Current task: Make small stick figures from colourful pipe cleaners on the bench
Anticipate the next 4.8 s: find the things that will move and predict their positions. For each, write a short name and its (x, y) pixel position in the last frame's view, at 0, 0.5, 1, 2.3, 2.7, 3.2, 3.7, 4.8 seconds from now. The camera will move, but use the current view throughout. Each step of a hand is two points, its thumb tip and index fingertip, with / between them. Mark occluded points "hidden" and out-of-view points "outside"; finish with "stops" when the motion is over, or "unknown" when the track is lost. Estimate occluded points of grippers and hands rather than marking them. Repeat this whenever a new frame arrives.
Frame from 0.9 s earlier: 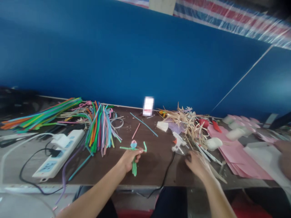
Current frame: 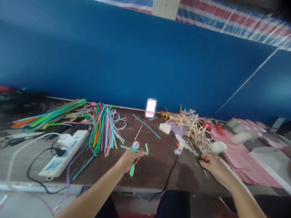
green pipe cleaner stick figure: (135, 156) (134, 154) (136, 155) (133, 153) (137, 152) (142, 155) (142, 156) (135, 150)
black-handled scissors: (200, 157) (159, 167) (159, 168) (173, 159) (200, 160) (201, 167) stops
white hot glue gun: (181, 144) (181, 144) (181, 144) (181, 144) (181, 144) (181, 144) (181, 144) (173, 147)
left hand: (144, 153)/(142, 153) (145, 154)/(144, 154) (147, 155)/(146, 155) (142, 150)/(141, 149) (142, 148)/(144, 145) (147, 151)/(149, 148) (149, 151)/(149, 153) (142, 148)/(142, 147)
right hand: (200, 161)/(200, 161) (158, 170)/(160, 175) (158, 168)/(159, 173) (169, 160)/(172, 164) (199, 165)/(203, 170) (154, 149)/(155, 154) (153, 148)/(156, 155) (174, 158)/(174, 153)

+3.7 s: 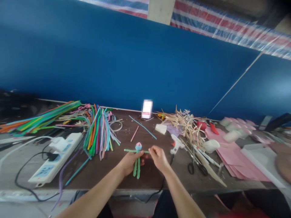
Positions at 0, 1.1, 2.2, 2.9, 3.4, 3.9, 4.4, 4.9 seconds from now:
green pipe cleaner stick figure: (138, 157) (130, 151) (130, 152) (130, 152) (128, 151) (132, 150) (137, 151) (137, 152)
white hot glue gun: (176, 143) (168, 147) (163, 150) (164, 149) (175, 145) (180, 140) (180, 143) (180, 143)
left hand: (145, 152)/(146, 154) (138, 149)/(138, 148) (138, 149)/(137, 148) (138, 149)/(137, 148) (136, 146)/(136, 146) (134, 146)/(138, 141) (140, 147)/(141, 147) (139, 145)/(143, 148)
right hand: (148, 148)/(152, 156) (170, 158)/(170, 153) (168, 161)/(168, 153) (169, 161)/(169, 152) (176, 155)/(177, 150) (179, 144)/(184, 141) (150, 145)/(149, 150) (148, 144)/(150, 153)

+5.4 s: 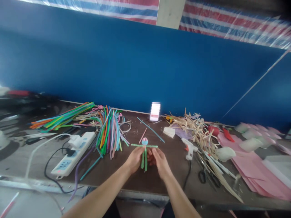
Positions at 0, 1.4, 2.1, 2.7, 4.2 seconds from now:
green pipe cleaner stick figure: (145, 152) (141, 143) (142, 144) (143, 145) (144, 147)
left hand: (146, 146)/(151, 147) (142, 141)/(144, 140) (144, 142)/(146, 142) (145, 145)/(147, 144) (147, 147)/(149, 146)
right hand: (154, 149)/(149, 152) (145, 160)/(145, 164) (146, 162)/(144, 165) (149, 158)/(147, 159) (146, 150)/(144, 151)

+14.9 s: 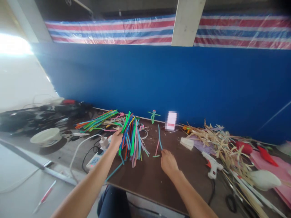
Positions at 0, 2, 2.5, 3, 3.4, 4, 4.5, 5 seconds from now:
light blue pipe cleaner: (160, 138) (172, 149) (172, 151) (172, 150) (175, 150) (164, 157) (168, 163) (170, 168)
light blue pipe cleaner: hidden hidden hidden hidden (149, 130) (167, 161) (168, 165) (165, 165)
long pink pipe cleaner: hidden hidden (126, 127) (124, 131) (121, 134) stops
right hand: (164, 157)/(161, 152) (174, 168)/(174, 166) (174, 168)/(174, 168) (177, 167)/(174, 168) (179, 165)/(175, 162) (183, 177)/(176, 174) (174, 162)/(173, 165) (226, 163)/(219, 159)

